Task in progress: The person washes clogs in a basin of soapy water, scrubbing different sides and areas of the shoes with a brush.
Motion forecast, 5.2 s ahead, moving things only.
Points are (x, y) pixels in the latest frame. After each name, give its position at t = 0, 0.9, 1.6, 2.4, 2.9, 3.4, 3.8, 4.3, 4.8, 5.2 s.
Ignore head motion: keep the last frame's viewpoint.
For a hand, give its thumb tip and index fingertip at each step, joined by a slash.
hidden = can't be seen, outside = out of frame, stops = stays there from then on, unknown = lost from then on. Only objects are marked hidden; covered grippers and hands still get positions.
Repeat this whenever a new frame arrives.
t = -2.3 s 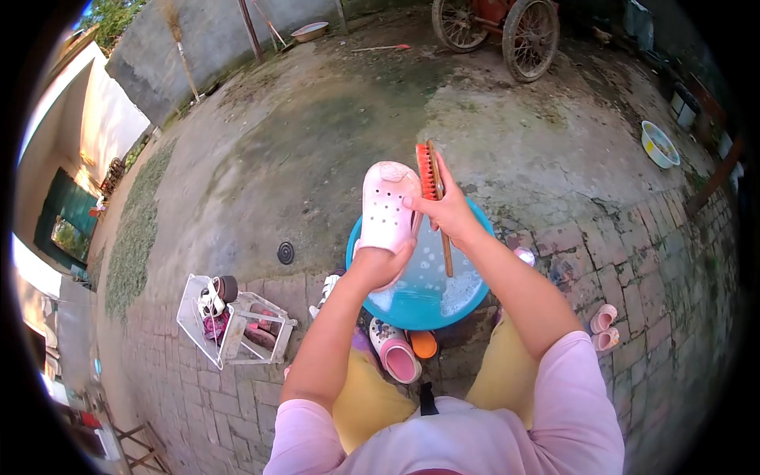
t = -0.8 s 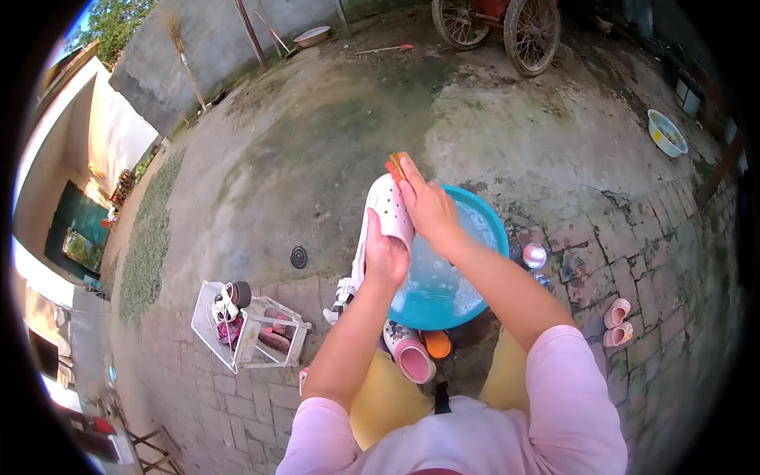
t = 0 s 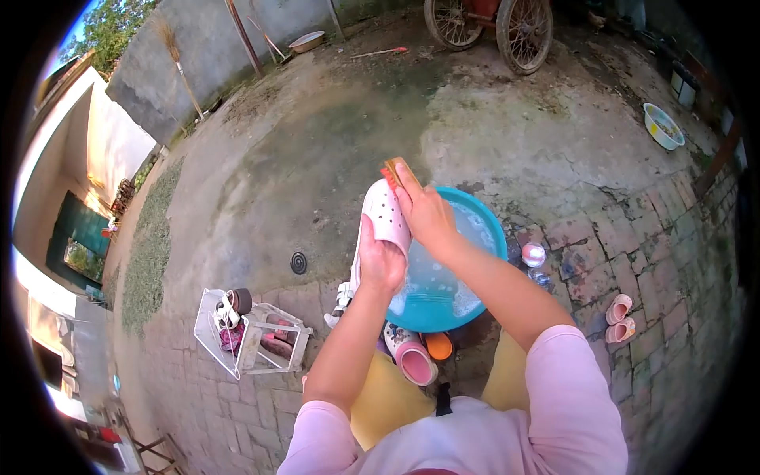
pale pink clog: (381, 228) (371, 220) (379, 220) (377, 221) (375, 220) (376, 219) (364, 222) (355, 229) (341, 236) (315, 230)
wooden brush with orange bristles: (412, 202) (406, 235) (416, 216) (419, 216) (414, 221) (422, 221) (389, 223) (396, 237) (380, 234) (396, 251)
left hand: (356, 213)/(383, 191) (356, 211)/(382, 192) (362, 213)/(388, 191) (352, 215)/(376, 192) (345, 214)/(365, 190) (352, 210)/(368, 192) (354, 217)/(369, 206) (332, 215)/(345, 215) (321, 221)/(333, 220) (291, 225)/(310, 214)
right hand: (392, 203)/(394, 175) (389, 215)/(394, 188) (405, 196)/(412, 174) (409, 195)/(416, 175) (409, 192)/(416, 169) (420, 192)/(421, 175) (377, 232)/(370, 200) (385, 250)/(372, 223) (368, 246)/(355, 218) (383, 269)/(368, 243)

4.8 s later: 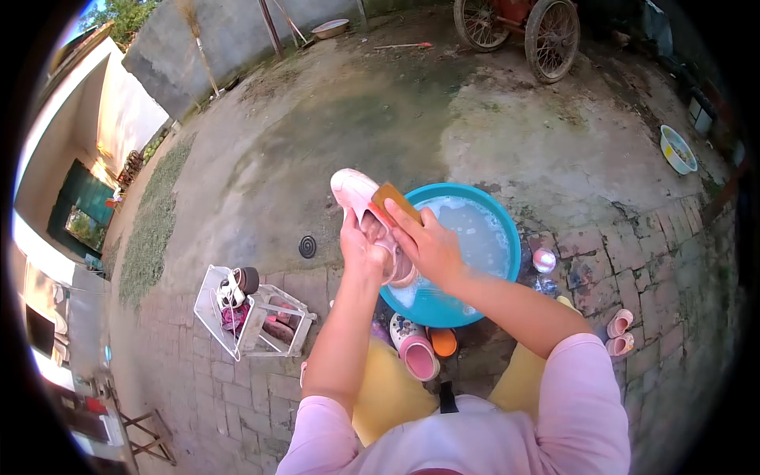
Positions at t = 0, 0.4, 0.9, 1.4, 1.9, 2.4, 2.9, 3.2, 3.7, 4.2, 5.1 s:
pale pink clog: (368, 221) (340, 212) (394, 219) (402, 216) (417, 213) (421, 209) (425, 214) (400, 207) (411, 216) (423, 216) (409, 222)
wooden brush with orange bristles: (412, 222) (423, 242) (436, 192) (436, 196) (468, 199) (476, 204) (461, 209) (434, 221) (430, 208) (445, 198) (435, 217)
left hand: (349, 204)/(363, 204) (316, 205)/(337, 196) (385, 200)/(412, 188) (391, 200)/(414, 192) (391, 195)/(411, 198) (395, 202)/(369, 194) (445, 234)/(420, 187) (421, 211)/(390, 184) (433, 223)/(403, 187) (432, 235)/(410, 187) (426, 229)/(408, 195)
right hand: (397, 233)/(389, 203) (407, 258)/(395, 231) (424, 182)/(428, 152) (426, 194)/(426, 166) (443, 204)/(455, 149) (451, 194)/(472, 166) (432, 203)/(469, 162) (423, 224)/(416, 193) (417, 208)/(413, 177) (437, 190)/(436, 166) (424, 209)/(423, 182)

